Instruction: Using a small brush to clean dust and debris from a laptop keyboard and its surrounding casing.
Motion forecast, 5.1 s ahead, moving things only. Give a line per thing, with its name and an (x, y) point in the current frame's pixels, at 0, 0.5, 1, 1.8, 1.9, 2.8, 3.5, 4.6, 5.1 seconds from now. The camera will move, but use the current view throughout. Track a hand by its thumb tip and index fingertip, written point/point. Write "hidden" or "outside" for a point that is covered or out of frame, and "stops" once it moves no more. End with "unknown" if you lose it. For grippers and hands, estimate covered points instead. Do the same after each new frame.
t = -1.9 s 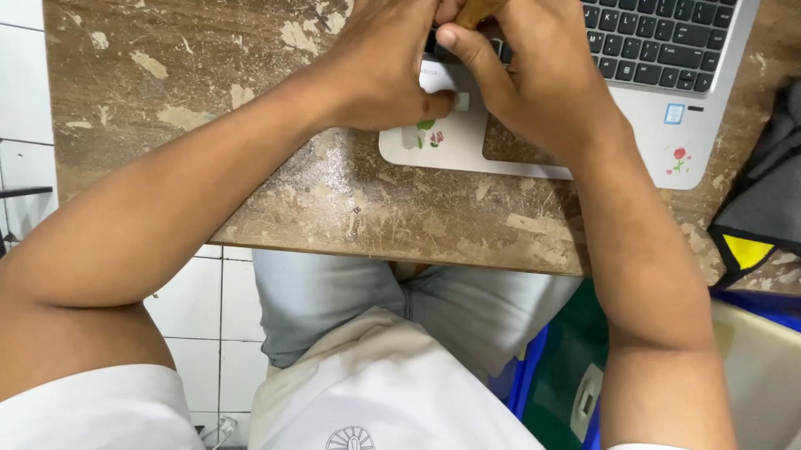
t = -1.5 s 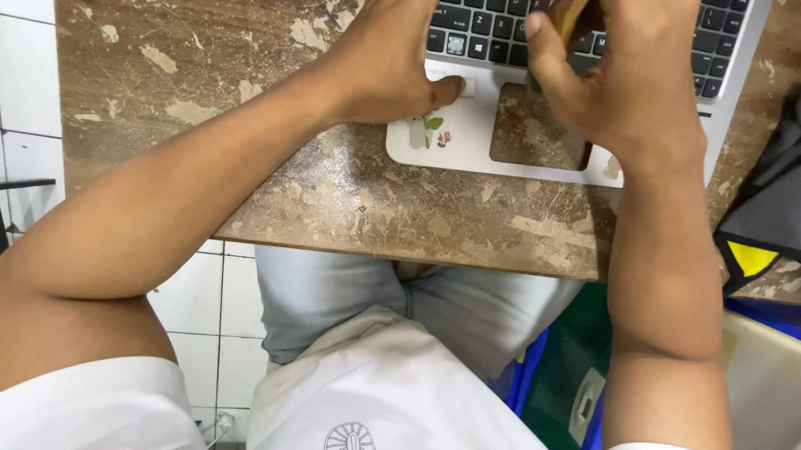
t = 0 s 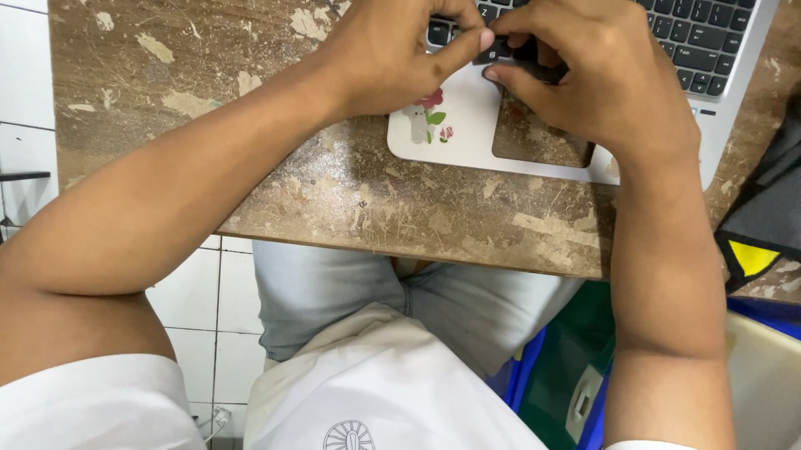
black fn keycap with grey underside: (489, 32) (492, 24) (479, 26) (455, 34) (454, 35) (453, 36) hidden hidden hidden
right hand: (489, 67)/(504, 30) (499, 31)/(507, 12) (496, 10)/(488, 10) (463, 26)/(465, 25) (459, 24)/(463, 31) (478, 26)/(477, 29) (489, 52)/(490, 28) (493, 54)/(497, 34) (492, 50)/(500, 16)

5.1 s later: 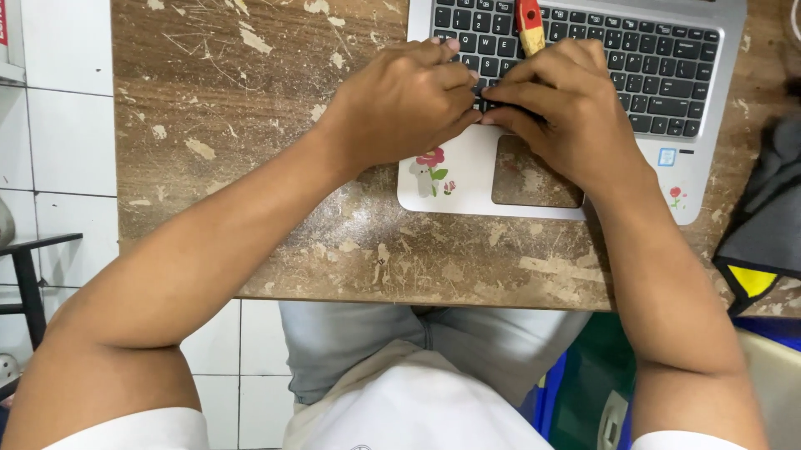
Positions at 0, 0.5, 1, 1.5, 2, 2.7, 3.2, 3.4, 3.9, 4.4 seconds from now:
left hand: (482, 100)/(460, 95) (476, 101)/(452, 100) (479, 112)/(457, 98) (475, 87)/(447, 109) (461, 101)/(452, 102) (451, 109)/(448, 109) (457, 107)/(445, 115) (456, 111)/(444, 111) (457, 104)/(448, 110) (457, 96)/(450, 103)
right hand: (482, 118)/(486, 92) (478, 116)/(483, 99) (485, 91)/(490, 97) (486, 88)/(494, 97) (482, 100)/(495, 110) (475, 106)/(500, 131) (477, 108)/(492, 130) (477, 106)/(491, 127) (471, 106)/(488, 108) (476, 96)/(487, 100)

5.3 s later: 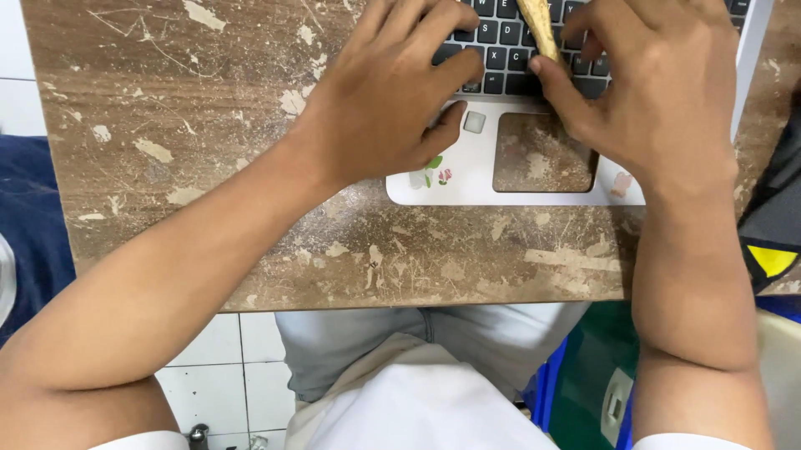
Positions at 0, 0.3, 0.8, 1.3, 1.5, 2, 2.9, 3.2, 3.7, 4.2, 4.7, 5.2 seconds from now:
small brush with red-tipped wooden handle: (538, 25) (536, 36) (542, 31) (586, 70) (562, 98) (556, 96) (565, 68) (558, 81) (559, 85) (572, 66) (556, 53) (563, 40)
left hand: (456, 99)/(459, 74) (460, 99)/(457, 73) (470, 136)/(472, 113) (473, 149)/(445, 161) (470, 161)/(472, 168) (478, 171)/(474, 169) (479, 172)/(460, 172) (478, 171)/(454, 171) (479, 174)/(468, 169) (479, 175)/(478, 165) (478, 176)/(471, 168) (476, 177)/(468, 168)
right hand: (543, 51)/(585, 47) (552, 88)/(589, 84) (554, 71)/(568, 52) (511, 63)/(516, 58) (502, 78)/(502, 71) (496, 88)/(502, 84) (497, 68)/(502, 65) (493, 80)/(498, 79) (493, 79)/(499, 75) (506, 76)/(505, 69) (484, 62)/(499, 70) (492, 58)/(509, 67)

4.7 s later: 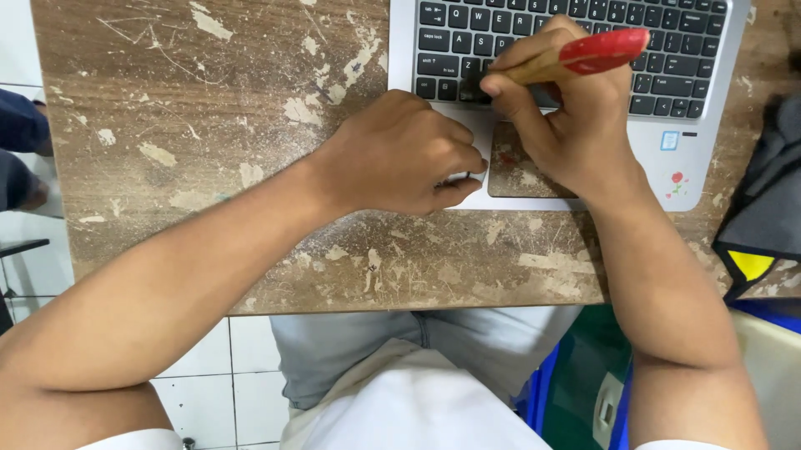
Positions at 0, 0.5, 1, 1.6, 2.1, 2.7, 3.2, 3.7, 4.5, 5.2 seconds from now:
small brush with red-tipped wooden handle: (553, 65) (557, 54) (556, 56) (542, 49) (542, 51) (545, 47) (547, 47) (543, 57) stops
black Windows keycap with grey underside: (471, 133) (471, 133) (471, 133) (471, 133) (469, 128) (471, 121) (470, 121) (467, 118) (474, 113) (471, 76)
left hand: (476, 181)/(469, 174) (475, 182)/(466, 174) (473, 139)/(465, 138) (459, 145)/(450, 115) (459, 131)/(457, 112) (462, 124)/(460, 107) (462, 123)/(460, 106) (459, 123)/(459, 101) (466, 115)/(459, 102) (453, 77)/(460, 60)
right hand: (484, 73)/(498, 80) (491, 69)/(507, 78) (492, 68)/(510, 69) (483, 76)/(497, 80) (490, 72)/(499, 73) (492, 69)/(501, 73) (493, 71)/(497, 78) (486, 84)/(492, 74) (479, 92)/(491, 81) (479, 90)/(489, 72)

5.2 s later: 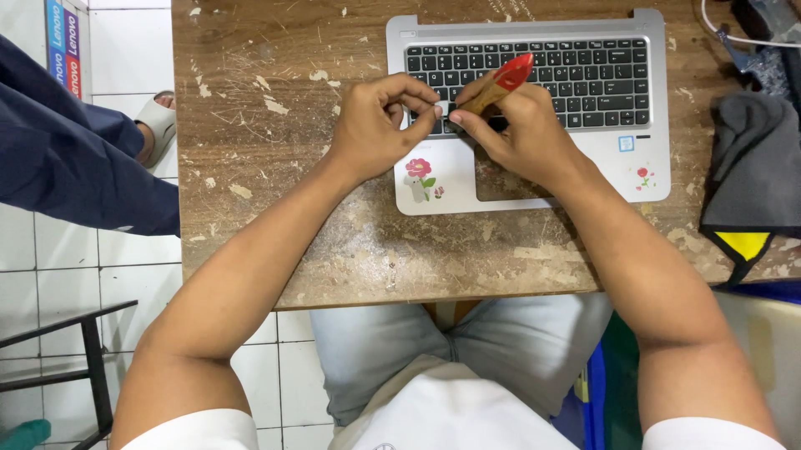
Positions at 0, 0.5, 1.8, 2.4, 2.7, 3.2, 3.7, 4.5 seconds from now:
small brush with red-tipped wooden handle: (492, 90) (490, 93) (493, 97) (494, 102) (494, 98) (501, 83) (528, 83) (537, 83)
black Windows keycap with grey underside: (442, 109) (441, 107) (436, 108) (445, 119) (448, 122) (451, 123) (452, 115) (452, 114)
left hand: (434, 114)/(437, 102) (435, 113)/(437, 101) (424, 113)/(440, 96) (438, 119)/(443, 107) (440, 118)/(447, 104) (446, 124)/(453, 112) stops
right hand: (452, 119)/(458, 106) (448, 122)/(451, 110) (455, 118)/(460, 111) (448, 129)/(452, 114) (454, 124)/(457, 113) (456, 122)/(466, 112) (474, 95)/(478, 91) (486, 89)/(486, 86)

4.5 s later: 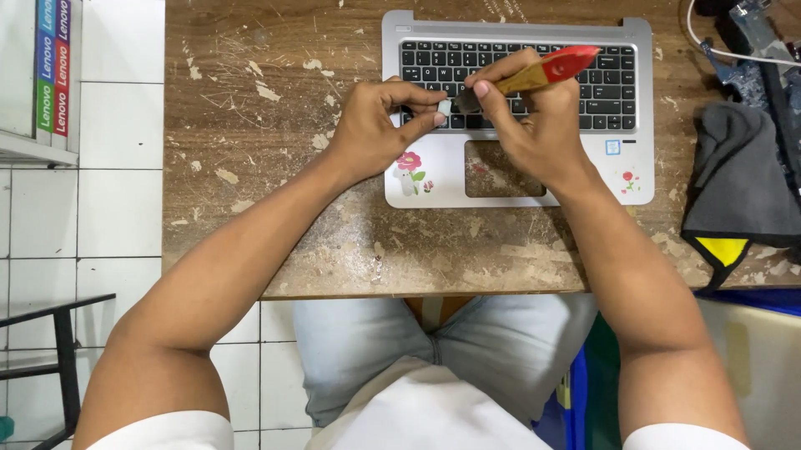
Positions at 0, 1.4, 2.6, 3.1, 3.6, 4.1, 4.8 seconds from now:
small brush with red-tipped wooden handle: (528, 77) (519, 86) (493, 97) (486, 109) (485, 102) stops
black Windows keycap with grey underside: (444, 108) (442, 112) (439, 124) (437, 128) (441, 129) (439, 129) (443, 120)
left hand: (442, 120)/(444, 102) (442, 124)/(443, 106) (424, 136)/(429, 120) (428, 138)/(430, 126) (428, 141)/(432, 128) (428, 143)/(431, 129) (429, 143)/(438, 110)
right hand: (478, 82)/(478, 79) (467, 99)/(470, 93) (450, 110)/(451, 107) (450, 122)/(450, 114) (452, 120)/(452, 114) (449, 117)/(451, 114) (455, 110)/(456, 106)

